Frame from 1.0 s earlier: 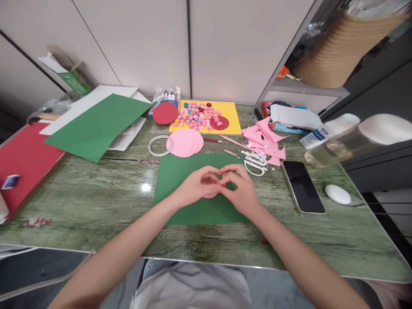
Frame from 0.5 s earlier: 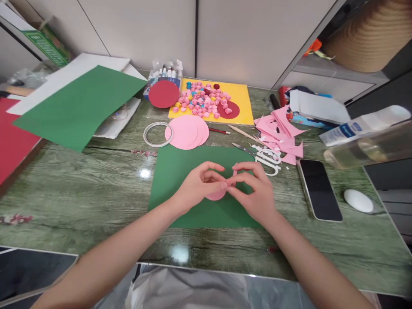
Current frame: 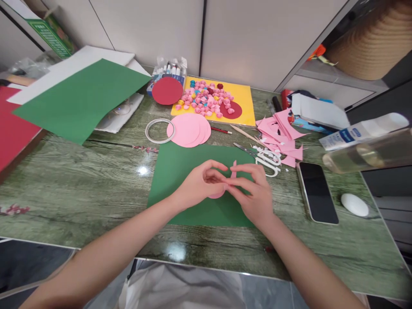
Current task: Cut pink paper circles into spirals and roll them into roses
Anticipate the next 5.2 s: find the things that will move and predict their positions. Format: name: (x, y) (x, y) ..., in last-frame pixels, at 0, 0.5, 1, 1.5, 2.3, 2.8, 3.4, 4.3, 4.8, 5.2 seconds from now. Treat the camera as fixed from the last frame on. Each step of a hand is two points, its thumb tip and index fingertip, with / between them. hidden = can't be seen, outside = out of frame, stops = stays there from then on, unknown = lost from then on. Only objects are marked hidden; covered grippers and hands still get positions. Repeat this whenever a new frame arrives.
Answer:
pink paper spiral: (220, 190) (228, 185) (222, 186) (227, 183) (223, 184) (227, 184) (221, 186) (225, 182) (226, 182) (225, 186)
left hand: (229, 186)/(227, 171) (232, 197)/(233, 181) (229, 188)/(227, 172) (229, 192)/(229, 176) (227, 191)/(226, 174) (229, 192)/(229, 177) (225, 186)/(224, 173) (226, 186)/(225, 174) (229, 188)/(227, 175) (229, 193)/(231, 182)
right hand: (226, 183)/(223, 182) (225, 187)/(233, 195) (226, 185)/(222, 183) (225, 185)/(227, 189) (225, 186)/(214, 184) (226, 186)/(229, 191) (226, 184)/(218, 182) (225, 184)/(225, 184) (227, 183)/(224, 184) (226, 186)/(231, 192)

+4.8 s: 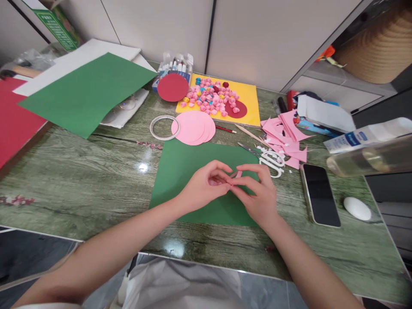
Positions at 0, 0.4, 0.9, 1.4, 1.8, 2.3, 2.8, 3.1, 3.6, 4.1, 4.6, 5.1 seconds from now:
pink paper spiral: (230, 181) (230, 185) (226, 182) (230, 184) (227, 184) (229, 182) (230, 187) (229, 187) (230, 190) (227, 191) (229, 191) (230, 187)
right hand: (232, 182)/(229, 183) (230, 185)/(235, 191) (230, 183)/(221, 178) (230, 184)/(234, 190) (230, 183)/(229, 182) (231, 183)/(228, 183) (231, 184)/(236, 190) (232, 182)/(228, 180) (232, 183)/(231, 185) (230, 183)/(230, 182) (232, 183)/(227, 181) (230, 184)/(233, 188)

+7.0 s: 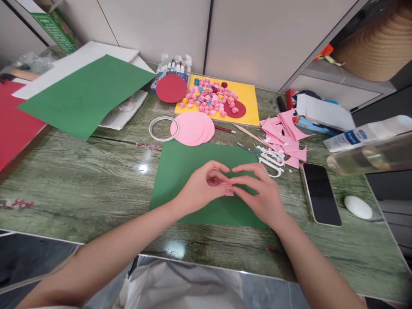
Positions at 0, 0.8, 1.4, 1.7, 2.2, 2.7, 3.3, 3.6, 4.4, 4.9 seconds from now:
pink paper spiral: (228, 186) (229, 189) (231, 194) (230, 194) (230, 194) (228, 189) (229, 191) (230, 191) (228, 192) (228, 186)
right hand: (231, 186)/(227, 184) (231, 186)/(228, 184) (233, 186)/(234, 187) (232, 188)/(233, 186) (231, 188)/(229, 189) (230, 189)/(234, 191) (231, 193)/(226, 189) (232, 188)/(231, 189) stops

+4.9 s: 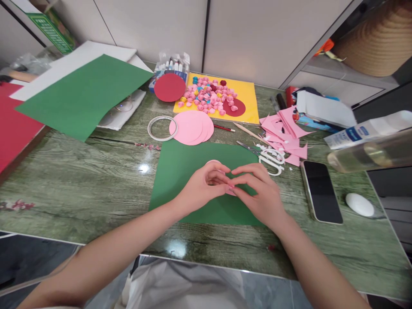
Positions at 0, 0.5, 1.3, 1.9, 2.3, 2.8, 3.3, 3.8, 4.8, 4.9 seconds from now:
pink paper spiral: (228, 185) (225, 175) (231, 183) (228, 185) (227, 187) (229, 182) (227, 179) stops
left hand: (233, 189)/(230, 174) (236, 192)/(231, 176) (232, 189)/(232, 173) (234, 189)/(231, 175) (235, 193)/(233, 176) (237, 196)/(235, 178) (236, 192)/(232, 175) (236, 193)/(231, 176) (235, 188)/(231, 173) (234, 188)/(230, 173)
right hand: (230, 185)/(230, 186) (232, 186)/(237, 190) (234, 187)/(229, 184) (232, 188)/(227, 183) (232, 191)/(223, 188) (228, 191)/(237, 194) (233, 191)/(228, 189) (230, 189)/(230, 190) (232, 188)/(222, 183) (231, 186)/(225, 184)

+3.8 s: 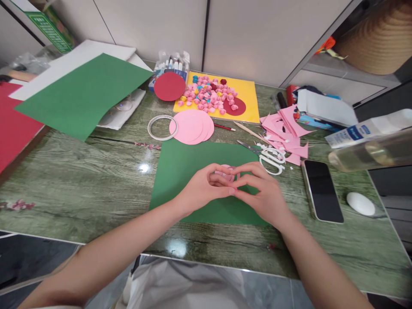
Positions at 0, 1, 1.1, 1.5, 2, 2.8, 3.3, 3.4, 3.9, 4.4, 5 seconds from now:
pink paper spiral: (226, 176) (226, 177) (226, 177) (226, 180) (225, 183) (228, 182) (228, 183) (227, 182) (226, 180) (227, 190) (229, 191)
right hand: (231, 188)/(231, 189) (233, 187)/(223, 183) (232, 186)/(226, 183) (230, 187)/(235, 190) (234, 186)/(224, 182) (230, 186)/(235, 188) (231, 188)/(230, 188) (231, 187)/(233, 188) (231, 188)/(231, 186) (230, 189)/(228, 187) (229, 191)/(228, 189)

